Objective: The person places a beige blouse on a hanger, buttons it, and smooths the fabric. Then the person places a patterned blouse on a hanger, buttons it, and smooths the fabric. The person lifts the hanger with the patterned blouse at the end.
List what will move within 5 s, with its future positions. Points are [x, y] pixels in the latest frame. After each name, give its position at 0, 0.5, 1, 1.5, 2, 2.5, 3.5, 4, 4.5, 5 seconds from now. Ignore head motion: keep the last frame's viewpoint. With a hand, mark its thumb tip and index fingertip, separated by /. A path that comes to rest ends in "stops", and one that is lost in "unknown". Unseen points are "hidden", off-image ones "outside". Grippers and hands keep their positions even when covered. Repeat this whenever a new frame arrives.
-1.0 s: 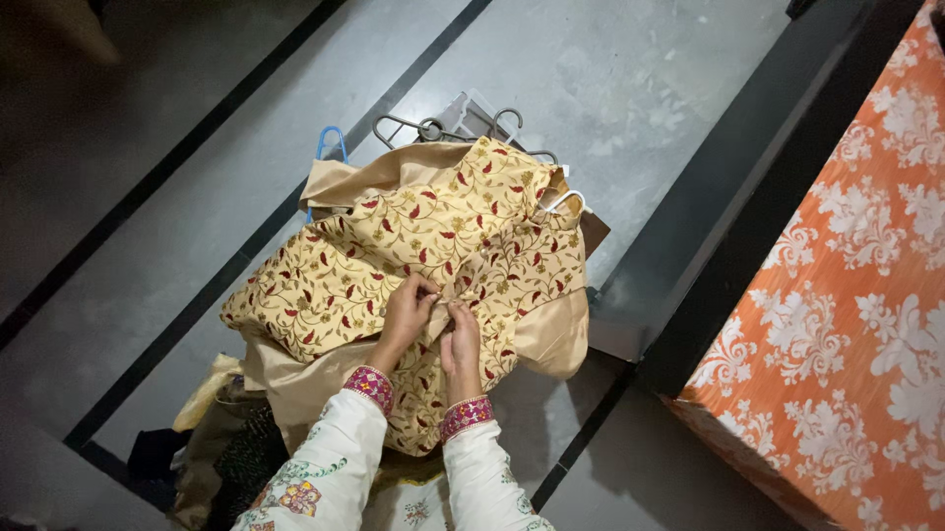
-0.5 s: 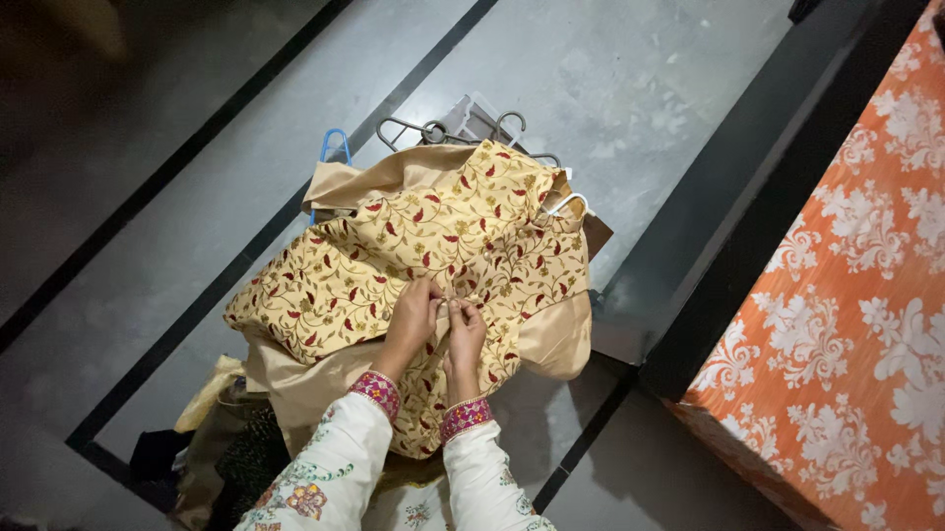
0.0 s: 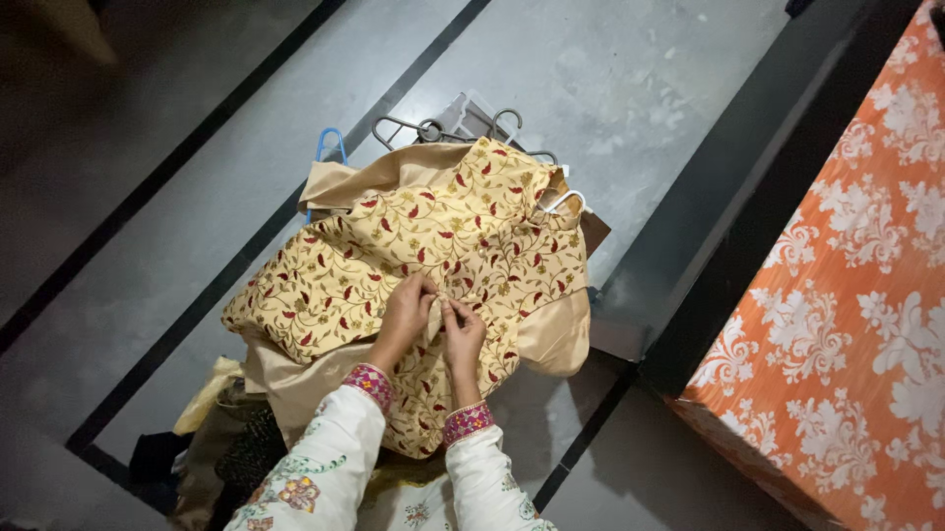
cream and beige leaf-patterned blouse: [437, 268] [436, 267] [433, 268] [435, 266] [432, 267] [424, 283] [418, 278] [420, 281] [420, 289] [433, 286]
left hand: [430, 295]/[431, 292] [433, 298]/[434, 293] [430, 297]/[429, 294] [428, 299]/[421, 284] [422, 302]/[409, 292] [407, 364]/[403, 335] [412, 356]/[402, 346] [350, 371]/[347, 371] [448, 339]/[442, 304] [514, 265]/[522, 231]
right hand: [446, 307]/[446, 299] [443, 304]/[444, 297] [435, 307]/[438, 302] [440, 296]/[439, 299] [447, 301]/[443, 295] [396, 333]/[414, 326] [467, 293]/[470, 285] [393, 345]/[397, 328] [518, 272]/[534, 257] [546, 236]/[558, 219]

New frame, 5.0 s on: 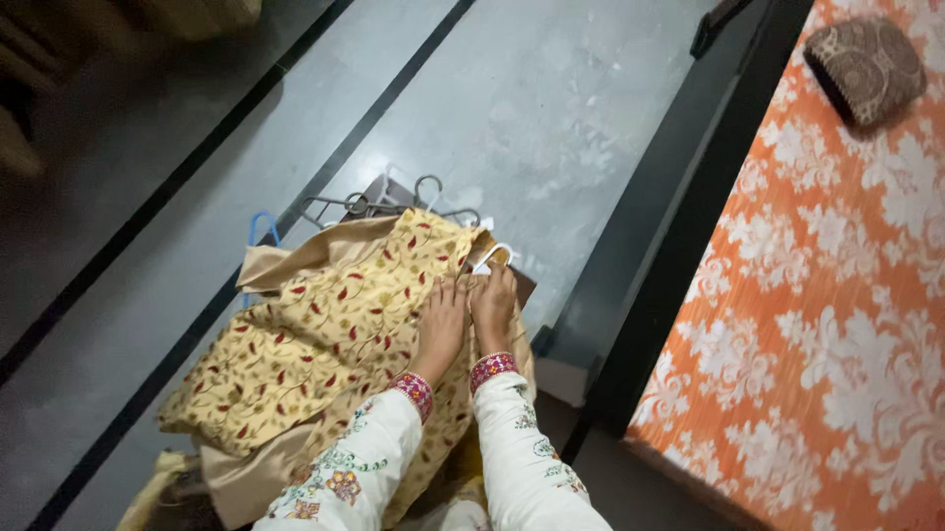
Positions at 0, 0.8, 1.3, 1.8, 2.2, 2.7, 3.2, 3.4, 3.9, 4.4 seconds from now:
cream and beige leaf-patterned blouse: [376, 339] [375, 347] [387, 407] outside outside [268, 504] [353, 488] [361, 330] [355, 329] [329, 383]
white plastic hanger: [490, 258] [472, 273] [450, 335] [344, 522] hidden hidden hidden hidden [310, 196] [248, 288]
left hand: [455, 311]/[459, 277] [442, 292]/[447, 257] [427, 321]/[411, 276] [320, 380]/[255, 341] outside unknown
right hand: [483, 279]/[493, 262] [472, 269]/[475, 260] [453, 305]/[452, 289] [479, 420]/[496, 358] [584, 326]/[594, 272] unknown

